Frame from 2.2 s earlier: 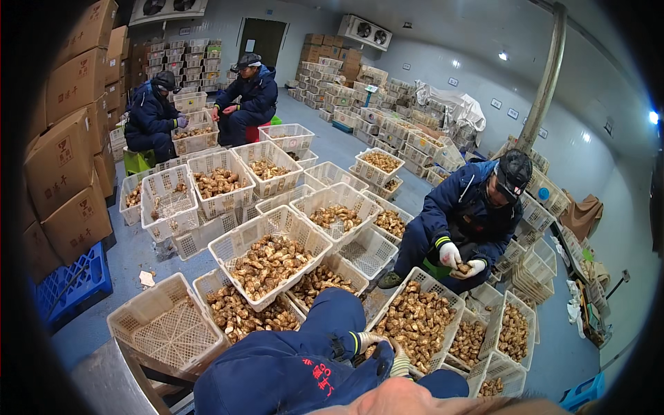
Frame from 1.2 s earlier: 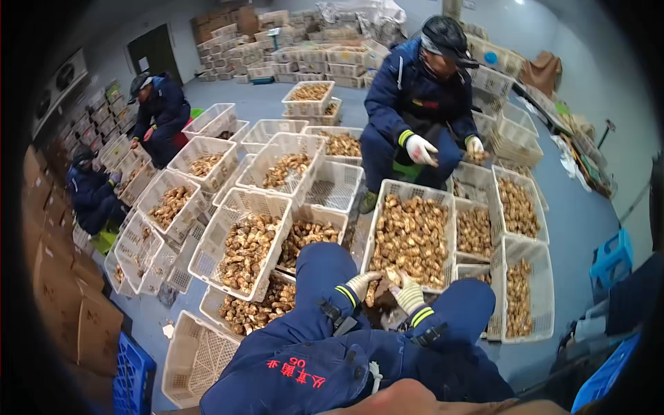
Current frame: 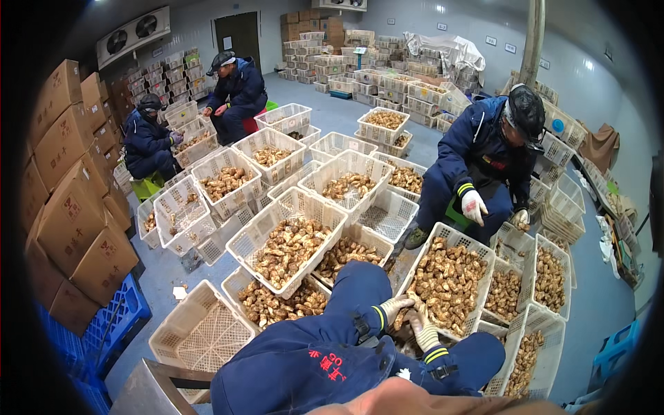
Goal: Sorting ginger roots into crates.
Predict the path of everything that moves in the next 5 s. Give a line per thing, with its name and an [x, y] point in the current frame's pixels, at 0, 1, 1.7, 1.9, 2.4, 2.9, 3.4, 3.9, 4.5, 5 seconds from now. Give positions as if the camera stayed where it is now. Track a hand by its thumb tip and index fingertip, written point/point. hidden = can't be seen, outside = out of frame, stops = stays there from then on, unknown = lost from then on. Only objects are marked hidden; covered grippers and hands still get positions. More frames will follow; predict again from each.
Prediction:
long slender ginger root: [399, 321] [402, 321] [398, 323] [397, 323] [395, 328] [399, 327] [419, 296] [424, 275] [415, 278] [409, 293]
thick pale ginger root: [416, 302] [417, 301] [416, 304] [418, 306] [417, 309] [418, 311] [439, 282] [433, 262] [425, 268] [423, 279]
left hand: [413, 300]/[417, 299] [418, 299]/[419, 298] [413, 300]/[413, 300] [414, 300]/[412, 298] [416, 310]/[420, 308] [416, 312]/[421, 310] [429, 274]/[434, 280] [430, 255]/[434, 257] [427, 258]/[429, 260] [431, 279]/[426, 270]
right hand: [411, 320]/[416, 311] [399, 328]/[395, 333] [407, 323]/[402, 324] [416, 317]/[411, 317] [410, 318]/[421, 305] [416, 319]/[423, 307] [436, 291]/[443, 279] [455, 269]/[460, 263] [426, 293]/[436, 288] [452, 277]/[456, 271]

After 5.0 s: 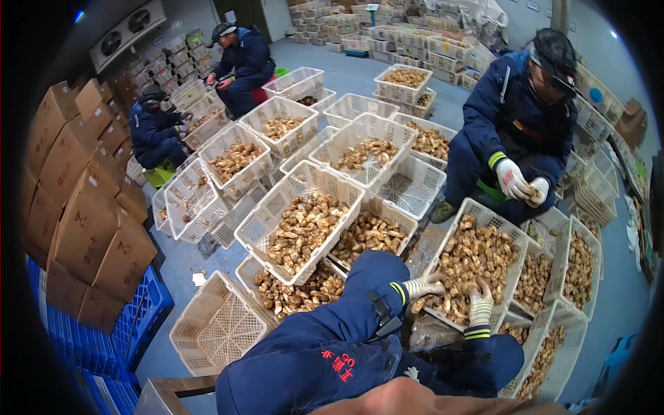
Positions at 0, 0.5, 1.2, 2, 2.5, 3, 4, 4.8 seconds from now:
long slender ginger root: [419, 304] [429, 284] [429, 262] [431, 270] [418, 285] [410, 289] hidden hidden
thick pale ginger root: [437, 288] [441, 262] [439, 249] [442, 260] hidden hidden hidden hidden
stubby pale ginger root: hidden hidden [442, 282] [454, 252] [407, 246] hidden hidden hidden
left hand: [445, 292]/[443, 274] [448, 264]/[454, 260] [436, 236]/[440, 238] [438, 240]/[449, 249] [427, 260]/[434, 262] [415, 275]/[422, 261] [419, 285]/[422, 277] [431, 284]/[432, 271]
right hand: [472, 287]/[478, 277] [453, 278]/[461, 266] [443, 282]/[447, 277] [466, 258]/[461, 256] [419, 250]/[417, 243] [414, 271]/[425, 256] [413, 309]/[424, 299] [438, 296]/[444, 290]

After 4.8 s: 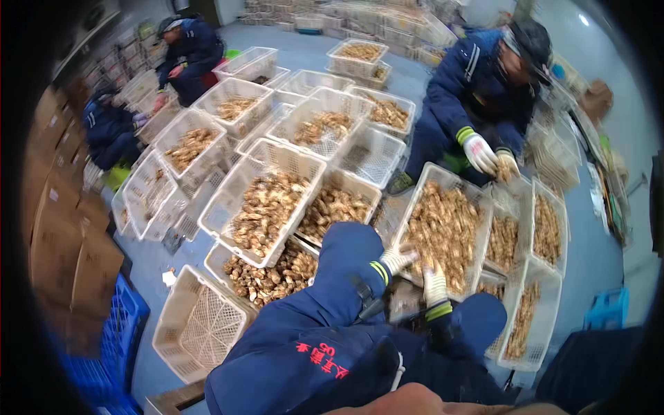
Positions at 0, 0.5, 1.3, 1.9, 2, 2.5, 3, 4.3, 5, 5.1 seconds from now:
plump tan ginger root: hidden hidden hidden [467, 247] [467, 247] [475, 259] hidden hidden hidden hidden
left hand: [419, 254]/[418, 242] [433, 244]/[432, 234] [432, 238]/[432, 236] [450, 241]/[450, 239] [448, 239]/[449, 237] [445, 238]/[446, 234] [447, 243]/[447, 241] [433, 271]/[436, 253] [432, 275]/[436, 261] [432, 277]/[437, 263]
right hand: [427, 266]/[431, 259] [447, 251]/[444, 246] [474, 251]/[469, 247] [464, 252]/[471, 238] [466, 249]/[466, 239] [492, 246]/[472, 249] [546, 227]/[534, 225] [432, 280]/[441, 270] [426, 284]/[435, 273] [424, 285]/[434, 274]

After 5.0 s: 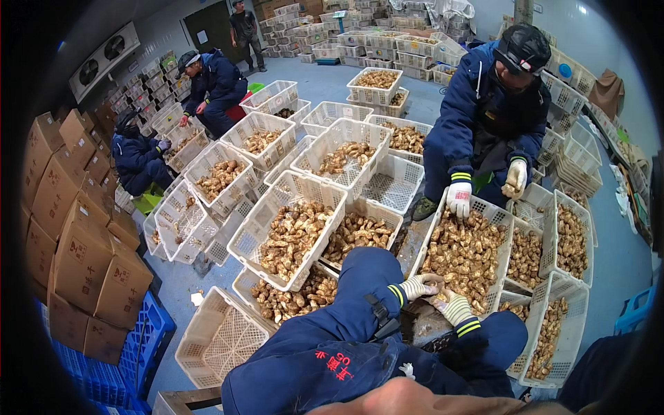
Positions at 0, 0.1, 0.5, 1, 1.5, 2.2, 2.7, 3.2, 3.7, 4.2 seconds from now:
left hand: [437, 291]/[442, 278] [437, 293]/[443, 279] [438, 292]/[441, 281] [438, 297]/[441, 286] [437, 298]/[440, 283] [437, 312]/[435, 297] [436, 313]/[435, 297] [437, 307]/[434, 295] [435, 310]/[438, 293] [433, 301]/[433, 288]
right hand: [432, 300]/[443, 289] [430, 302]/[442, 291] [429, 304]/[443, 292] [427, 310]/[444, 294] [428, 307]/[447, 289] [427, 317]/[442, 293] [429, 317]/[443, 294] [428, 316]/[442, 292] stops

